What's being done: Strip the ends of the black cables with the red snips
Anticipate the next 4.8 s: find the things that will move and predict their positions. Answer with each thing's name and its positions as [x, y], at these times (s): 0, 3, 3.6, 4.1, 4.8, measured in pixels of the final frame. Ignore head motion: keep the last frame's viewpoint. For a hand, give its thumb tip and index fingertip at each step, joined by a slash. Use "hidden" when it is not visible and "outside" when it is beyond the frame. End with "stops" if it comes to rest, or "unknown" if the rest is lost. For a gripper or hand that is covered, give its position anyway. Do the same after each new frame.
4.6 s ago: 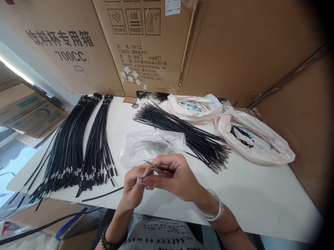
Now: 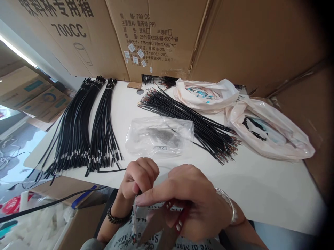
red snips: [168, 221] hidden hidden [168, 216] [155, 157]
black cable: [136, 199] [138, 188] [143, 193] [145, 192] [138, 168]

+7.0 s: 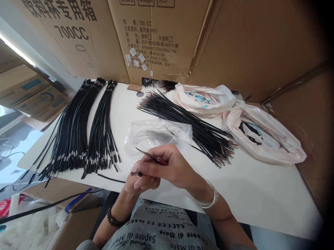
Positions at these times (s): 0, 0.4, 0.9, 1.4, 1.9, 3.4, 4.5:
red snips: [154, 158] [159, 148] [171, 148] [163, 140] [162, 135] [161, 133] [164, 136]
black cable: [137, 174] [147, 186] [145, 202] [142, 196] [143, 186] [140, 180] [111, 180]
left hand: [147, 173]/[136, 184] [144, 161]/[146, 178] [150, 157]/[148, 169] [147, 152]/[142, 152] [147, 145]/[143, 145] [152, 140]/[148, 148] [150, 147]/[150, 146]
right hand: [134, 174]/[136, 173] [140, 167]/[144, 158] [163, 151]/[165, 146] [159, 142]/[164, 143] [156, 137]/[163, 138] [151, 135]/[163, 138] [158, 136]/[164, 137]

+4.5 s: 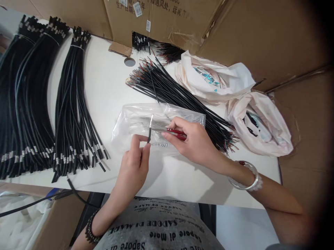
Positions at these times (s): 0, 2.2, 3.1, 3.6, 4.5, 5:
red snips: [170, 133] [172, 181] [163, 137] [168, 135] [179, 129] [208, 175]
black cable: [93, 205] hidden [92, 215] [95, 208] [93, 209] [85, 233]
right hand: [162, 133]/[170, 135] [171, 188]/[169, 178] [154, 141]/[165, 141] [161, 136]/[169, 139] [167, 131]/[179, 131] [196, 181]/[199, 170]

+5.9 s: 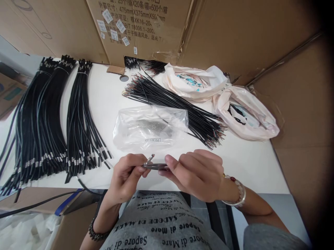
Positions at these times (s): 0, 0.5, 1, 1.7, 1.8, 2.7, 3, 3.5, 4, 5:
red snips: [161, 167] [159, 156] [154, 134] [166, 128] [165, 131] [145, 155] [145, 153] [142, 163] [139, 166] [155, 136]
black cable: [97, 194] [96, 197] [93, 207] [128, 178] [129, 179] [130, 181] [131, 181] [133, 190] [132, 203] [140, 194]
left hand: [142, 166]/[146, 168] [142, 158]/[144, 163] [141, 142]/[142, 146] [131, 141]/[134, 143] [127, 145]/[131, 146] [128, 151]/[134, 158] [128, 155]/[135, 160] [128, 163]/[131, 174] [133, 174]/[125, 189] [144, 149]/[136, 155]
right hand: [162, 169]/[167, 161] [158, 158]/[161, 152] [148, 137]/[155, 137] [161, 130]/[165, 129] [163, 132]/[168, 131] [143, 157]/[148, 149] [143, 157]/[147, 147] [140, 169]/[145, 154] [139, 174]/[142, 158] [149, 141]/[156, 139]

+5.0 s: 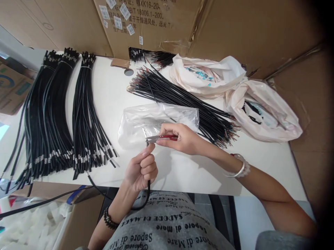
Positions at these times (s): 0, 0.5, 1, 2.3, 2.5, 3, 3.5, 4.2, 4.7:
red snips: [163, 138] [162, 127] [162, 125] [165, 120] [175, 123] [176, 126] [160, 175] [158, 173] [159, 171]
black cable: [147, 200] [146, 188] [145, 188] [144, 185] [140, 185] [84, 217] [142, 213] [139, 205] [141, 206]
left hand: [151, 152]/[142, 157] [152, 139]/[143, 143] [151, 138]/[143, 142] [152, 133]/[147, 139] [142, 132]/[145, 141] [115, 164]/[126, 168] [131, 170]/[141, 183] [130, 171]/[140, 183] [131, 169]/[144, 181]
right hand: [156, 143]/[163, 141] [154, 134]/[164, 131] [154, 133]/[165, 130] [161, 123]/[166, 123] [171, 126]/[175, 124] [166, 127]/[172, 125] [162, 185]/[162, 164] [158, 179]/[158, 162] [162, 174]/[162, 162]

